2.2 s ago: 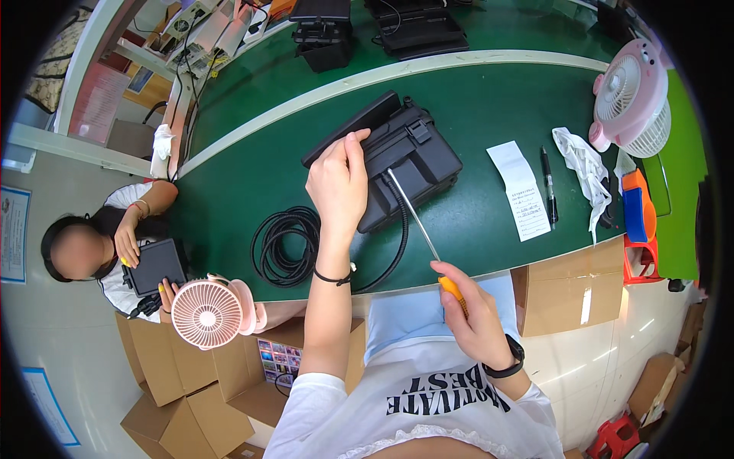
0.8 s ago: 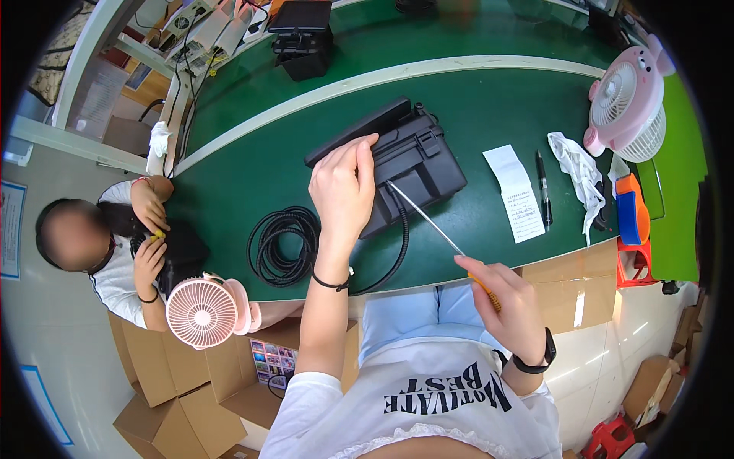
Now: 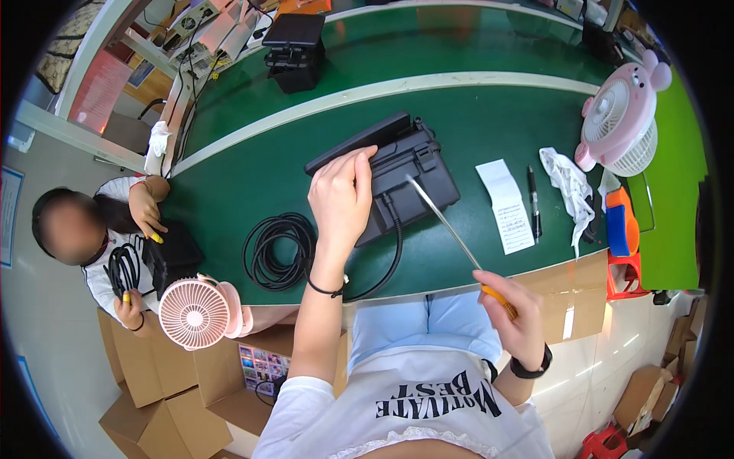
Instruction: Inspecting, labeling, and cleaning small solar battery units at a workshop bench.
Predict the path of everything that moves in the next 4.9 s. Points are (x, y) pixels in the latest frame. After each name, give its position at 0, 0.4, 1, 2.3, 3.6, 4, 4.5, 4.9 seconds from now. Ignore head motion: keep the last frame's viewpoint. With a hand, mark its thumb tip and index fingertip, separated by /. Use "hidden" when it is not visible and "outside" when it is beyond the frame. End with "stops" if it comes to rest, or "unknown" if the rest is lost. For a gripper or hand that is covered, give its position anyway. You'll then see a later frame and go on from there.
yellow-handled screwdriver: (474, 262) (504, 263) (584, 236) (576, 261) (556, 183) stops
white cloth: (570, 187) (570, 187) (570, 187) (562, 190) (507, 183) (507, 198) (502, 228) (497, 208)
black solar battery unit: (295, 50) (295, 50) (295, 50) (295, 50) (295, 50) (295, 50) (240, 74) (238, 88)
left hand: (363, 154)/(371, 152) (359, 160)/(367, 156) (351, 157)/(361, 153) (546, 165)/(540, 161) (473, 170)/(469, 165) (398, 90)/(380, 67) (240, 96)/(225, 97) (235, 90)/(233, 99)
right hand: (487, 300)/(476, 274) (525, 292)/(513, 270) (585, 254)/(589, 237) (577, 291)/(577, 272) (564, 201)/(566, 180) (503, 225)/(510, 204) (510, 239)/(515, 226) (509, 226)/(514, 215)

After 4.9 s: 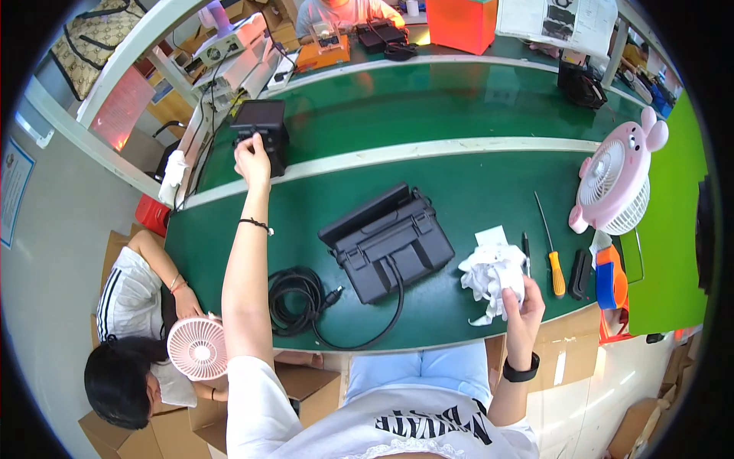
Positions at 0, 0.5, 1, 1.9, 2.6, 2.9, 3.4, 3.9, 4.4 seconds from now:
white cloth: (493, 273) (486, 281) (449, 272) (450, 268) (456, 279) (446, 279) (437, 272) (428, 269) (429, 266)
black solar battery unit: (260, 133) (296, 176) (299, 193) stops
left hand: (257, 134)/(254, 142) (287, 197)/(291, 203) (378, 280)/(349, 245) (395, 281)/(364, 242) (397, 283)/(362, 242) (410, 295)/(362, 242) (404, 299)/(349, 248) (406, 300)/(353, 248) (406, 296)/(356, 247)
right hand: (503, 290)/(509, 280) (474, 291)/(487, 289) (435, 268)/(413, 253) (440, 266)/(425, 250) (457, 260)/(452, 242) (447, 273)/(424, 251) (431, 270)/(409, 252) (413, 276)/(400, 257) (421, 272)/(407, 254)

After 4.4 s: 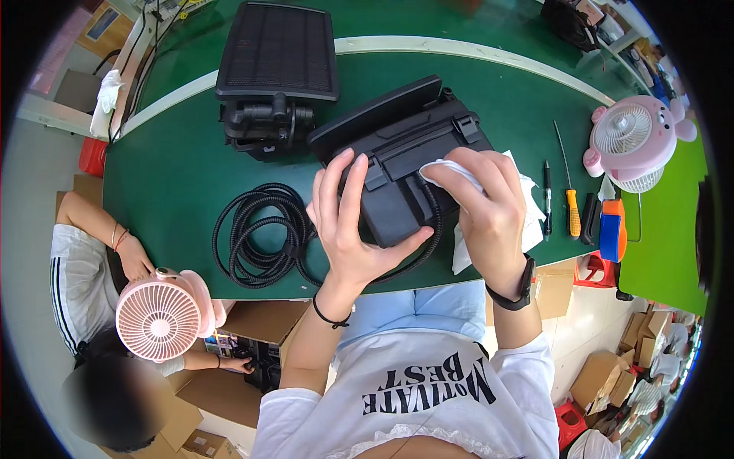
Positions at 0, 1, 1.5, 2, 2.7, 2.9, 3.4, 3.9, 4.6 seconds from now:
white cloth: (462, 187) (478, 188) (455, 195) (446, 199) (497, 200) (506, 200) (513, 201) (485, 184) (446, 169)
left hand: (426, 224)/(365, 155) (424, 222)/(362, 157) (425, 223)/(363, 157) (424, 225)/(366, 160) (423, 223)/(373, 158) (421, 224)/(366, 161) (421, 227)/(350, 149) (413, 212)/(350, 131) (407, 210)/(353, 132)
right hand: (454, 195)/(440, 169) (469, 181)/(459, 161) (456, 186)/(439, 169) (437, 191)/(431, 175) (499, 171)/(527, 165) (526, 170)/(531, 151) (522, 174)/(553, 170) (475, 170)/(495, 161) (441, 151)/(441, 140)

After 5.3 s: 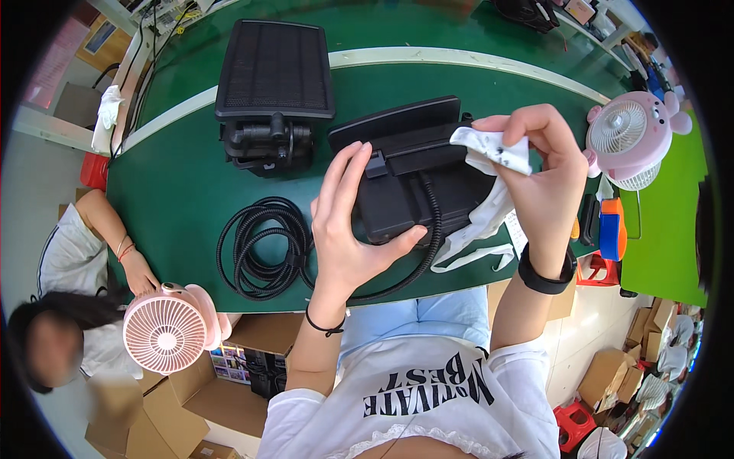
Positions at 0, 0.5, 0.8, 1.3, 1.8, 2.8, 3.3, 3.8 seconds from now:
white cloth: (493, 178) (446, 187) (436, 196) (504, 218) (539, 229) (470, 202) (459, 217) (522, 181)
black solar battery unit: (413, 170) (409, 167) (407, 165) (422, 172) (428, 172) (407, 168) (406, 169) (430, 174)
right hand: (477, 144)/(502, 135) (445, 179)/(431, 166) (439, 195)/(429, 173) (504, 188)/(525, 168) (581, 200)/(592, 174) (456, 176)/(473, 154) (448, 179)/(448, 167) (527, 150)/(567, 161)

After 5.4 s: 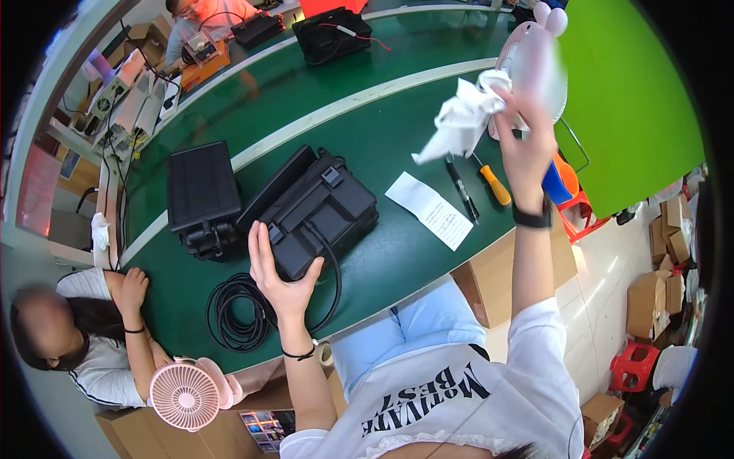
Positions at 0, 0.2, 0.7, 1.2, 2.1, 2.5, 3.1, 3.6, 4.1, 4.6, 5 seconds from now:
white cloth: (466, 115) (452, 125) stops
black solar battery unit: (311, 211) (305, 215) (306, 218) (305, 273) (290, 320) (280, 351) (278, 354) (246, 347) (250, 321) (199, 249) (166, 222)
black solar battery unit: (204, 200) (204, 200) (204, 200) (204, 200) (204, 200) (204, 200) (204, 200) (204, 200) (230, 199) (330, 197) (330, 201)
left hand: (318, 259)/(262, 224) (317, 261)/(263, 226) (320, 259)/(266, 225) (337, 293)/(298, 267) (233, 342)/(242, 312) (230, 339)/(246, 320) (225, 333)/(245, 314) (209, 329)/(228, 310) (210, 326)/(216, 307) (176, 297)/(177, 283) (158, 251)/(152, 256)
right hand: (490, 126)/(497, 112) (486, 119)/(476, 109) (488, 161)/(458, 136) (403, 215)/(402, 173) (363, 337)/(356, 318) (354, 381)/(338, 393) (368, 385)/(360, 395) (270, 249)/(264, 219) (286, 182)/(282, 197) (418, 161)/(407, 175) (414, 169)/(409, 187)

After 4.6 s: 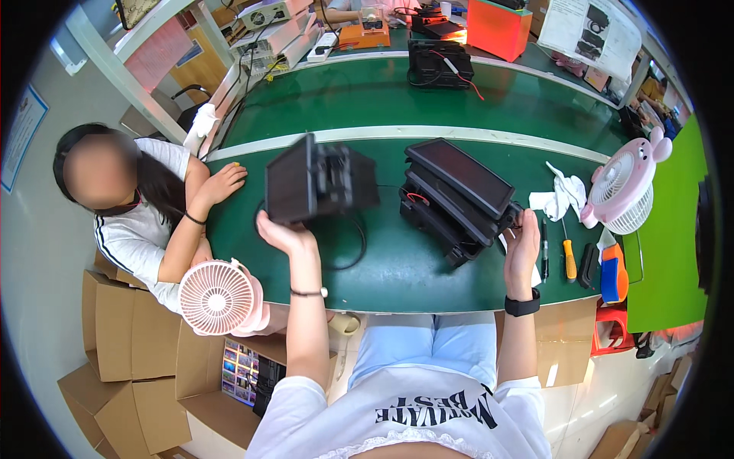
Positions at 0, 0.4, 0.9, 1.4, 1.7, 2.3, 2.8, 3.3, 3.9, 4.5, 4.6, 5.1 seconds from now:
black solar battery unit: (319, 181) (299, 142) (344, 152) stops
black solar battery unit: (456, 200) (456, 203) (448, 222) (449, 243) (454, 243) (452, 238) (448, 238) (448, 238) (443, 250) (451, 241) (454, 239) (448, 236)
coiled black cable: hidden hidden hidden (457, 258) (457, 258) (345, 225) (338, 226) stops
left hand: (260, 211)/(267, 201) (269, 163)/(258, 164) (407, 239)/(393, 177) (412, 215)/(405, 170) (452, 231)/(451, 182) (328, 225)/(304, 200) (393, 271)/(381, 233) (436, 301)/(436, 270) (423, 317)/(433, 296) (409, 298)/(407, 273) (409, 297)/(401, 278) (412, 285)/(401, 271)
right hand: (531, 209)/(517, 215) (525, 213)/(513, 226) (516, 198)/(503, 198) (497, 241)/(500, 217) (494, 252)/(500, 226) (496, 254)/(498, 231) (507, 266)/(505, 255) (502, 265)/(510, 243) (495, 206)/(497, 182) (498, 211)/(504, 188) (499, 214)/(504, 188) (508, 228)/(495, 212)

